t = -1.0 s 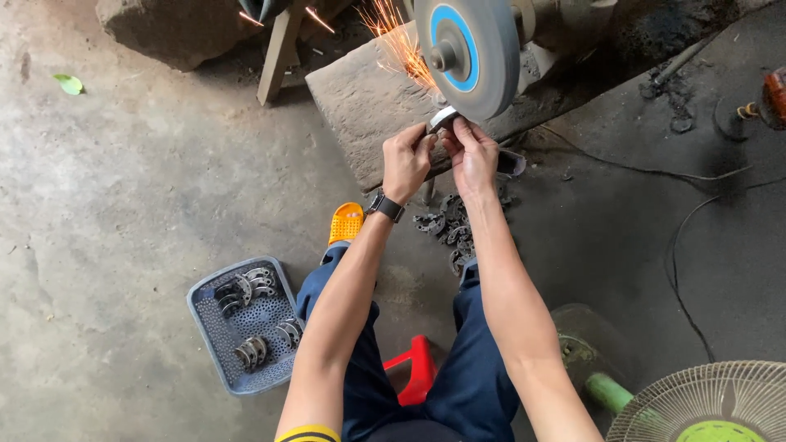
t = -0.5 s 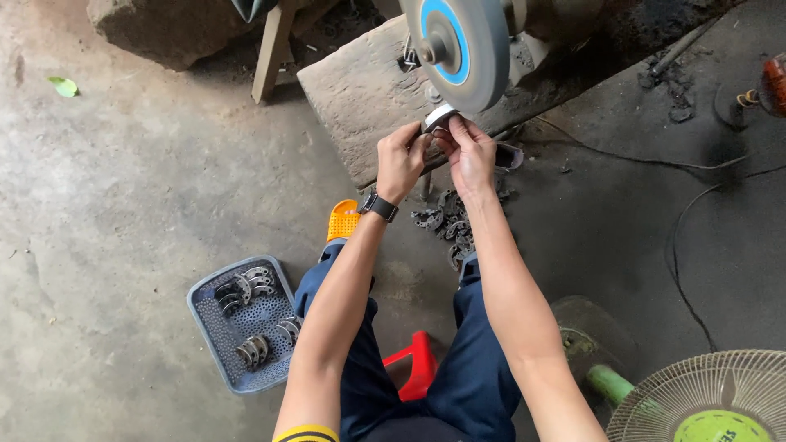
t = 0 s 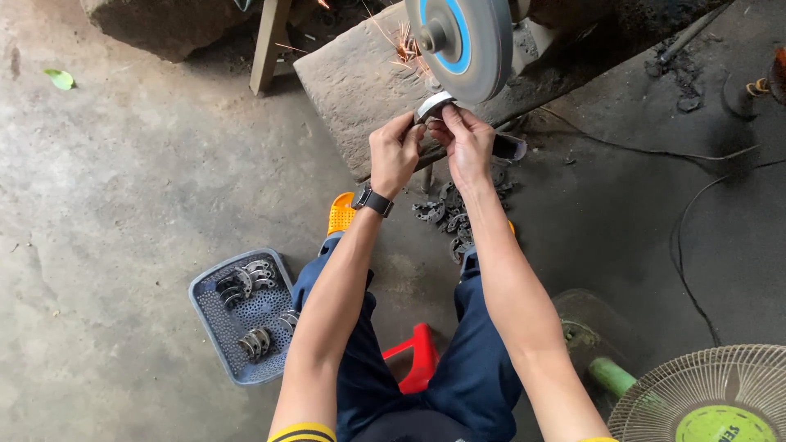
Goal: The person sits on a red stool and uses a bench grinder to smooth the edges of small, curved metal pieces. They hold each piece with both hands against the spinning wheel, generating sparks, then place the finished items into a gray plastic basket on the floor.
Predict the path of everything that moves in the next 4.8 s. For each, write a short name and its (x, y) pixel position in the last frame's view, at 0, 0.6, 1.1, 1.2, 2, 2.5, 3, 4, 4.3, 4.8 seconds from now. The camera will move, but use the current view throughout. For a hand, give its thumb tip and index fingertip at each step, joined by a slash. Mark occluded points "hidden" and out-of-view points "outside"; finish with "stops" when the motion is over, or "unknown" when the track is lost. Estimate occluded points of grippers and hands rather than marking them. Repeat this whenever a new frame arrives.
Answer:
small curved metal piece: (434, 104) (439, 105) (437, 108) (439, 106) (427, 102) (437, 103) (469, 113) (438, 116) (465, 111) (449, 108)
left hand: (420, 123)/(421, 126) (426, 120)/(425, 119) (420, 126)/(420, 125) (425, 126)/(425, 130) (412, 121)/(412, 127) (422, 123)/(419, 118) (452, 121)/(454, 120) (428, 140)/(429, 136) (446, 123)/(442, 107) (436, 122)/(433, 109)
right hand: (447, 106)/(442, 107) (455, 108)/(449, 107) (449, 111)/(444, 110) (455, 108)/(449, 109) (440, 106)/(435, 106) (451, 107)/(447, 108) (482, 119)/(476, 122) (449, 114)/(445, 114) (476, 115)/(475, 112) (464, 108)/(465, 104)

